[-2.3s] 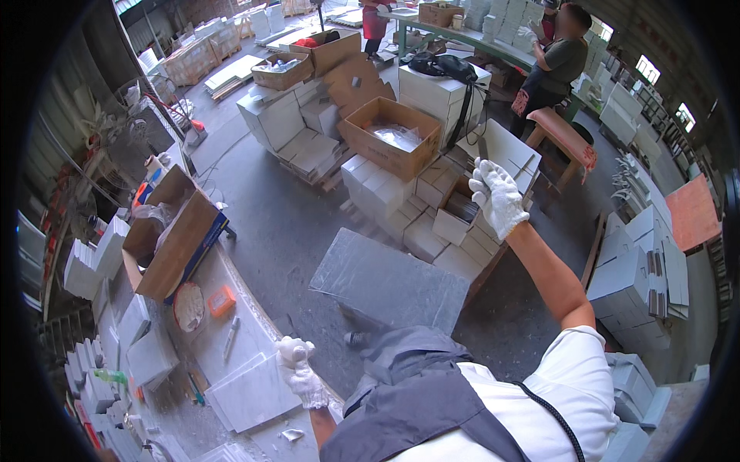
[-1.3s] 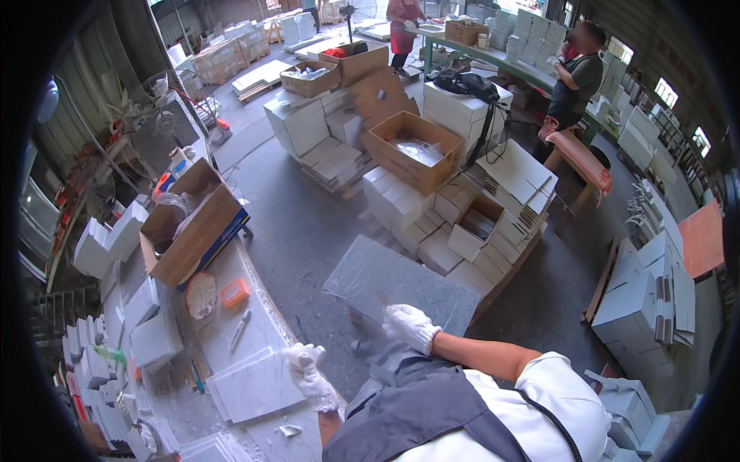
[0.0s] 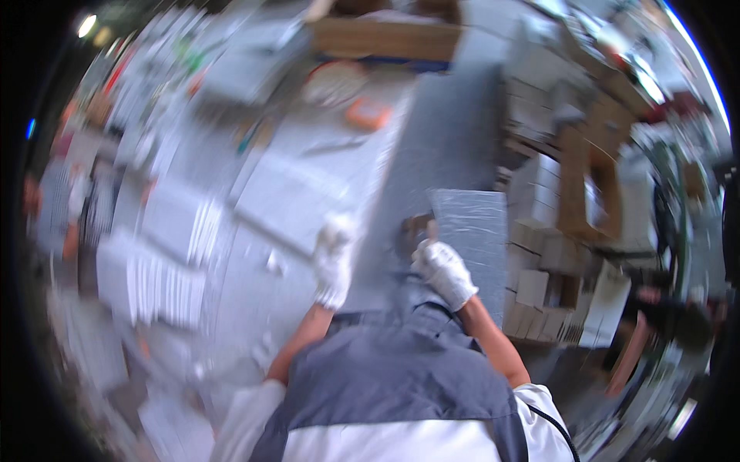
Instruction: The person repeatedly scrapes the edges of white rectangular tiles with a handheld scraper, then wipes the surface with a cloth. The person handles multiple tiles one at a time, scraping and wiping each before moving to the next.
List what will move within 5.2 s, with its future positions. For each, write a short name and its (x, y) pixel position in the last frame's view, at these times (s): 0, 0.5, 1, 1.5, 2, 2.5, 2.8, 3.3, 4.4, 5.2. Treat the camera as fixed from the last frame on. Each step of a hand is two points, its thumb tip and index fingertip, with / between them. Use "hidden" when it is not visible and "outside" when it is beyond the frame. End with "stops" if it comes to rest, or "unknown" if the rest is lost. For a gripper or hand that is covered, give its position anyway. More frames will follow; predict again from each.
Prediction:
flat metal scraper blade: (431, 231) (369, 216) (315, 216) (313, 215) (313, 216) (313, 216) (312, 216) (313, 216) (372, 178) (413, 212)
small white glue bottle: (336, 226) (284, 255) (266, 250) (268, 246) (271, 244) (269, 242) (270, 242) (270, 242) hidden hidden
left hand: (344, 238)/(339, 225) (297, 260)/(286, 255) (279, 258)/(268, 255) (278, 256)/(270, 255) (279, 253)/(270, 254) (278, 248)/(271, 253) (278, 251)/(270, 253) (278, 250)/(271, 254) (247, 263)/(239, 263) (284, 226)/(275, 223)
right hand: (419, 255)/(416, 251) (376, 227)/(373, 225) (328, 218)/(323, 212) (327, 218)/(323, 213) (327, 219)/(324, 214) (326, 219)/(323, 215) (325, 219)/(323, 214) (326, 220)/(324, 215) (384, 193)/(385, 189) (705, 328)/(706, 319)

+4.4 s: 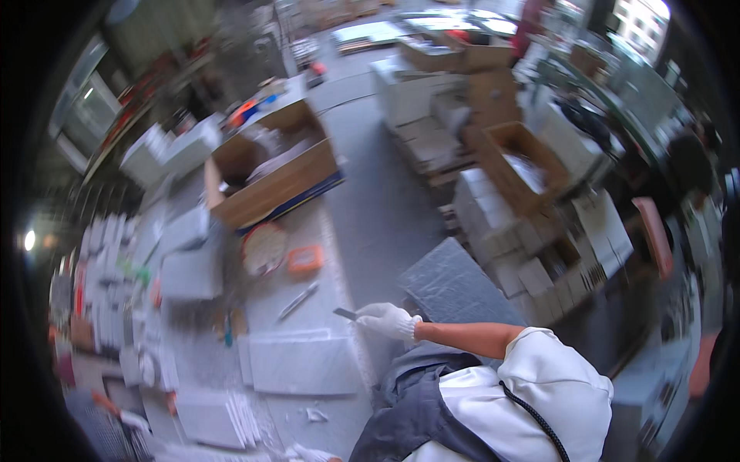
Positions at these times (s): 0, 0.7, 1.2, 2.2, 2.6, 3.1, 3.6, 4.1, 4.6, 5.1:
flat metal scraper blade: (347, 314) (395, 321) (431, 324) (533, 287) (443, 316) (351, 334) (318, 361) (320, 373) (323, 371) (321, 329)
left hand: (296, 429)/(290, 432) (306, 387)/(297, 387) (302, 397)/(294, 398) (297, 440)/(292, 440) (305, 441)/(304, 445) (315, 444)/(308, 460) (332, 418)/(316, 431) (319, 389)/(288, 398) (303, 385)/(275, 393) (308, 388)/(285, 389)
right hand: (363, 321)/(363, 315) (690, 181)/(685, 175) (440, 336)/(433, 336) (538, 300)/(535, 289) (532, 284)/(516, 274) (367, 344)/(360, 346) (333, 360)/(329, 357) (331, 369)/(323, 366) (334, 369)/(324, 367) (333, 333)/(330, 328)

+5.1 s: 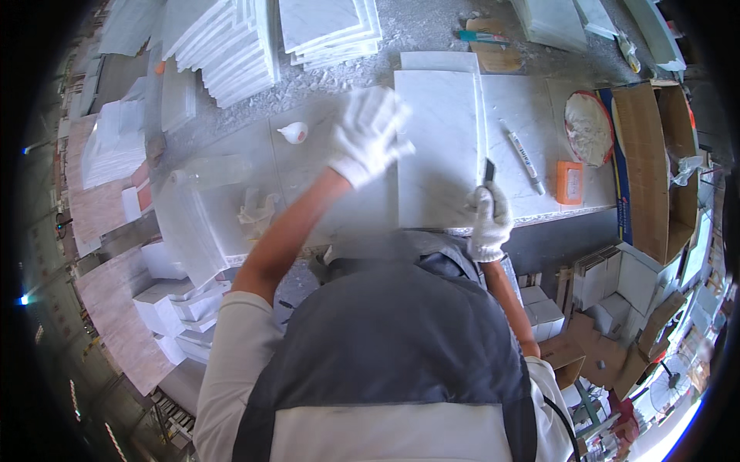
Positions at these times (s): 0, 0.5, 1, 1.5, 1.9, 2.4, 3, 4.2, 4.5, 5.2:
flat metal scraper blade: (489, 173) (490, 151) (429, 130) (408, 118) (401, 113) (394, 124) (397, 125) (396, 113) (405, 106) (404, 124)
left hand: (409, 146)/(403, 107) (420, 176)/(421, 141) (422, 207)/(427, 186) (415, 204)/(418, 185) stops
right hand: (485, 192)/(488, 184) (489, 174)/(492, 165) (444, 151)/(444, 127) (420, 134)/(417, 116) (419, 132)/(412, 113) (417, 145)/(407, 124) (418, 133)/(410, 116) (413, 131)/(406, 119) (415, 130)/(405, 111) (416, 144)/(411, 121)

